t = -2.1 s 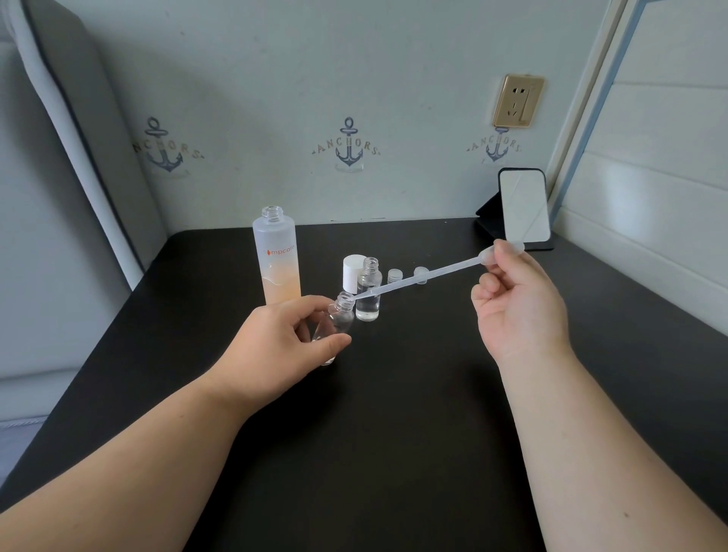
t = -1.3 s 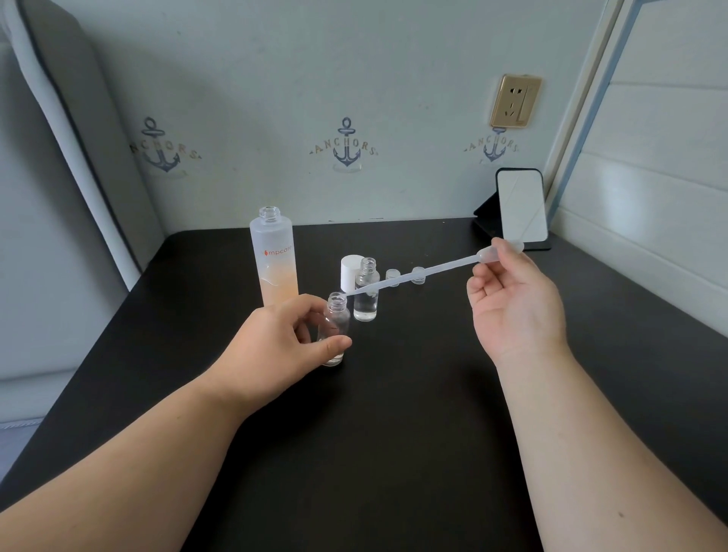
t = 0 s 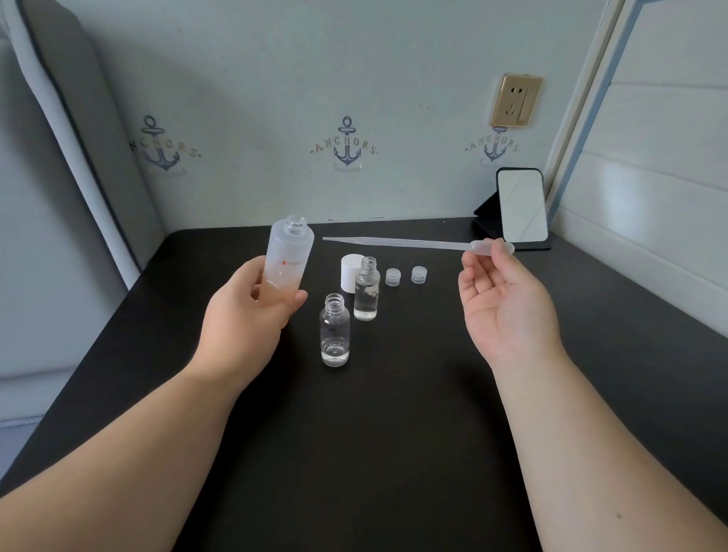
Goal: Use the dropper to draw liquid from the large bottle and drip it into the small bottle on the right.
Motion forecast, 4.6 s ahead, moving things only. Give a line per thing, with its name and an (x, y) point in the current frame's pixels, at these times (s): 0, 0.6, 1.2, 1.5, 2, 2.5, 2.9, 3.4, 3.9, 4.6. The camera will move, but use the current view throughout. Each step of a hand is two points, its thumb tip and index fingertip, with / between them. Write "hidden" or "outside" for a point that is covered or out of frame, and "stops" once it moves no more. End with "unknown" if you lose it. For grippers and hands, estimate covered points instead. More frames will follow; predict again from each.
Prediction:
translucent plastic dropper: (419, 244) (417, 242) (418, 258) (399, 270) (380, 283) (379, 279) (400, 263) (425, 246) (429, 272) (429, 272)
large frosted orange bottle: (284, 269) (290, 274) (297, 283) (309, 289) (318, 293) (316, 291) (304, 287) (286, 268) (276, 267) (275, 263)
left hand: (300, 290)/(290, 269) (299, 293)/(295, 265) (296, 305)/(295, 269) (301, 309)/(299, 269) (308, 310)/(305, 272) (308, 312)/(304, 270) (300, 308)/(296, 269) (292, 288)/(285, 275) (299, 283)/(279, 269) (332, 301)/(324, 293)
right hand: (487, 244)/(479, 245) (486, 246)/(474, 246) (474, 250)/(475, 251) (443, 260)/(446, 260) (404, 279)/(404, 272) (412, 274)/(408, 267) (451, 254)/(446, 251) (492, 247)/(484, 246) (485, 250)/(482, 252) (486, 250)/(485, 252)

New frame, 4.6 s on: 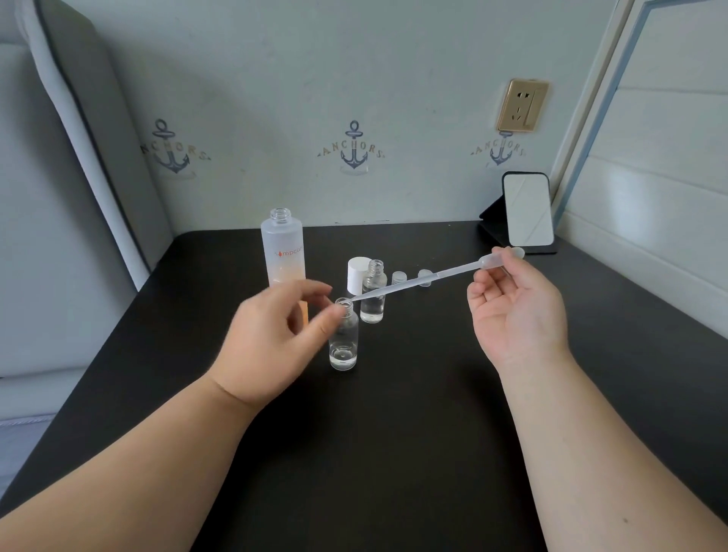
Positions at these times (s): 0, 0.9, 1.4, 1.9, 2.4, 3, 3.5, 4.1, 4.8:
translucent plastic dropper: (436, 275) (437, 279) (435, 280) (434, 282) (443, 270) (432, 259) (428, 246) (426, 245) (410, 268)
large frosted orange bottle: (284, 262) (284, 262) (284, 262) (284, 262) (284, 262) (284, 262) (291, 273) (300, 274) (314, 288)
left hand: (340, 303)/(332, 295) (352, 341)/(349, 311) (352, 343)/(350, 310) (352, 344)/(354, 311) (351, 338)/(340, 323) (276, 267)/(267, 260) (309, 292)/(294, 276) (306, 297)/(302, 271) (307, 311)/(307, 269)
right hand: (493, 254)/(492, 255) (493, 252)/(495, 254) (487, 253)/(490, 254) (486, 255)/(492, 256) (501, 251)/(498, 248) (496, 251)/(492, 250) (493, 248)/(487, 247) (495, 250)/(487, 248) (459, 259)/(461, 257)

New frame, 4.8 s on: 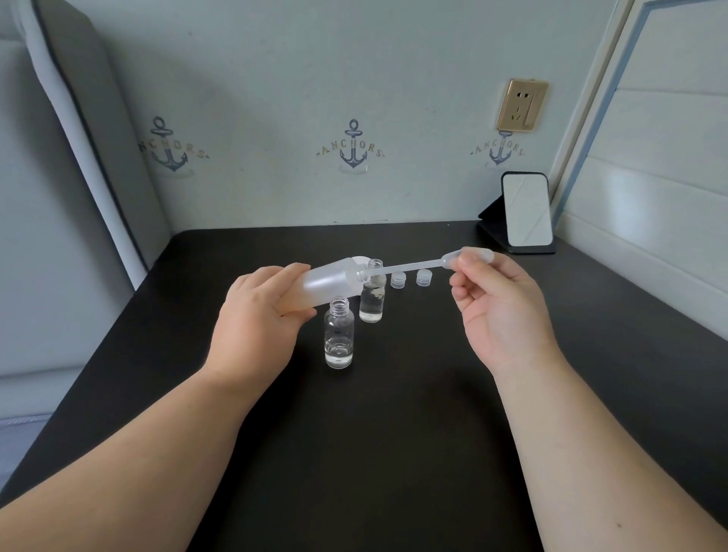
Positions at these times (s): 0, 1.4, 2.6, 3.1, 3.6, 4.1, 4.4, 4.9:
translucent plastic dropper: (409, 267) (411, 261) (435, 274) stops
large frosted orange bottle: (313, 288) (313, 286) (284, 270) stops
left hand: (306, 310)/(306, 269) (310, 308)/(303, 264) (307, 284)/(283, 264) (285, 280)/(288, 278) (352, 338)/(337, 333) (350, 338)/(351, 321) stops
right hand: (459, 259)/(461, 257) (466, 254)/(461, 254) (493, 255)/(497, 256) stops

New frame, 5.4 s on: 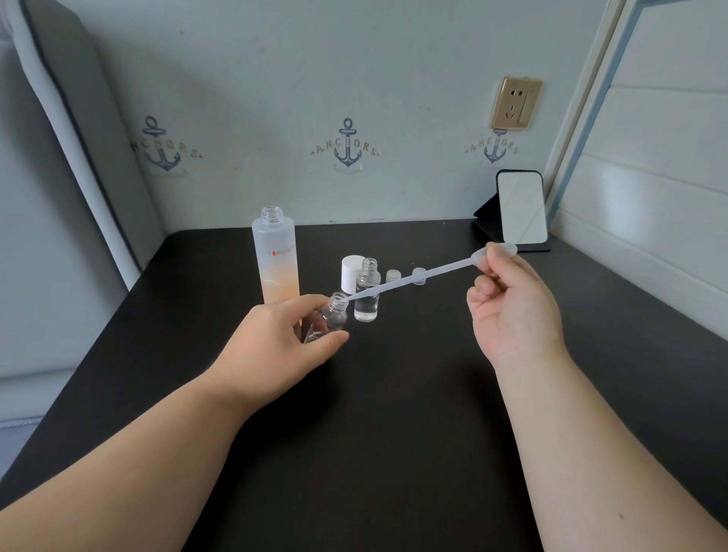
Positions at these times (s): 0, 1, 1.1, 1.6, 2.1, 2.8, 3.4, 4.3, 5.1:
translucent plastic dropper: (430, 273) (426, 265) (423, 263) (424, 242) (427, 248) (429, 252) (392, 272) (377, 281) (415, 265)
large frosted orange bottle: (276, 264) (276, 264) (277, 269) (293, 272) (302, 274) (298, 279) (315, 288) (321, 293) (314, 290)
left hand: (343, 334)/(341, 319) (277, 273)/(249, 253) (292, 279)/(256, 249) (306, 296)/(297, 280) (302, 299)/(299, 278) (296, 301)/(295, 271) (305, 309)/(302, 272) (309, 311)/(308, 273) (305, 312)/(306, 281)
right hand: (483, 253)/(482, 250) (488, 248)/(482, 252) (487, 249)/(482, 253) (490, 244)/(489, 250) (491, 250)/(485, 251) (491, 251)/(489, 251) (430, 265)/(433, 264) (409, 273)/(402, 271) (469, 248)/(463, 253)

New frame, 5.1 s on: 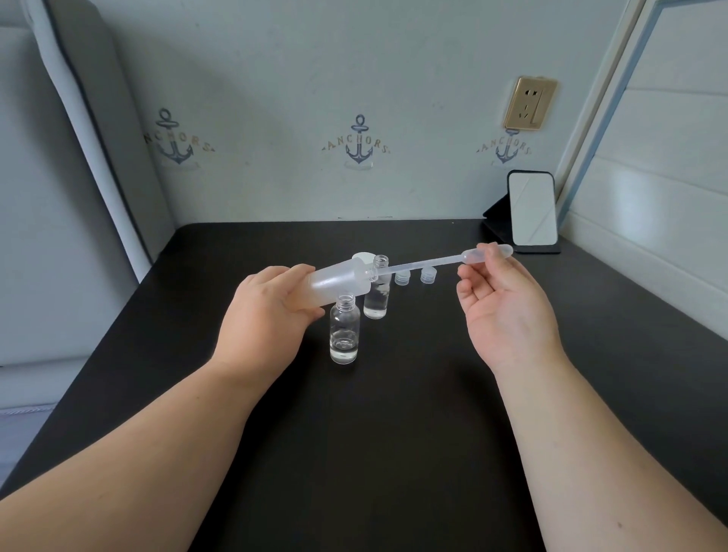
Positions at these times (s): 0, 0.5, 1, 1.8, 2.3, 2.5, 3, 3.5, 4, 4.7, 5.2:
translucent plastic dropper: (428, 263) (450, 249) (441, 268) (443, 272) (446, 272) (446, 273) (445, 271) (445, 272) (446, 273) (441, 268) (435, 261)
large frosted orange bottle: (324, 286) (311, 270) (290, 264) stops
left hand: (316, 308)/(318, 277) (310, 293)/(305, 269) (310, 281)/(291, 263) (351, 303)/(338, 303) (355, 331)/(351, 314) (356, 333)/(352, 315) (356, 332)/(350, 317) (356, 333)/(350, 317) (356, 333)/(350, 317) (364, 336)/(346, 324) (294, 269)/(253, 238)
right hand: (482, 248)/(477, 252) (516, 247)/(505, 251) (504, 247)/(501, 255) (504, 248)/(497, 258) (504, 248)/(500, 258) (504, 250)/(501, 256) (502, 250)/(501, 252) (500, 250)/(503, 252) (498, 253)/(498, 250) stops

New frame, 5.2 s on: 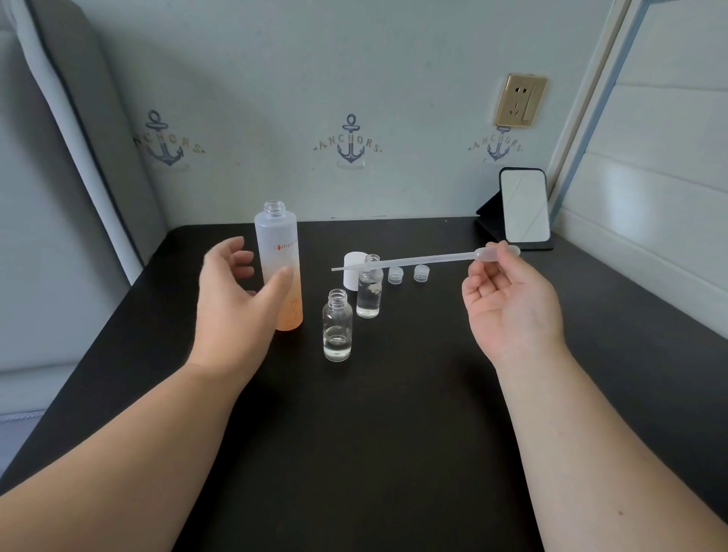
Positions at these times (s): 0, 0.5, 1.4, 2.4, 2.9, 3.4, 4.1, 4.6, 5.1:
translucent plastic dropper: (427, 259) (426, 240) (431, 249) (376, 280) (379, 280) (386, 275) (419, 252) (428, 258) (430, 269)
large frosted orange bottle: (280, 264) (293, 265) (302, 275) (319, 287) (322, 288) (318, 288) (300, 277) (284, 262) (283, 266)
left hand: (285, 269)/(243, 240) (305, 289)/(296, 270) (298, 297)/(296, 264) (309, 304)/(308, 267) (310, 305)/(309, 268) (310, 305)/(309, 269) (298, 297)/(295, 265) (299, 282)/(291, 273) (303, 278)/(280, 258)
right hand: (490, 246)/(485, 251) (494, 244)/(485, 243) (492, 244)/(490, 244) (393, 278)/(393, 273) (400, 277)/(400, 269) (421, 266)/(416, 268) (481, 247)/(474, 253) (494, 244)/(488, 254) (492, 248)/(487, 256)

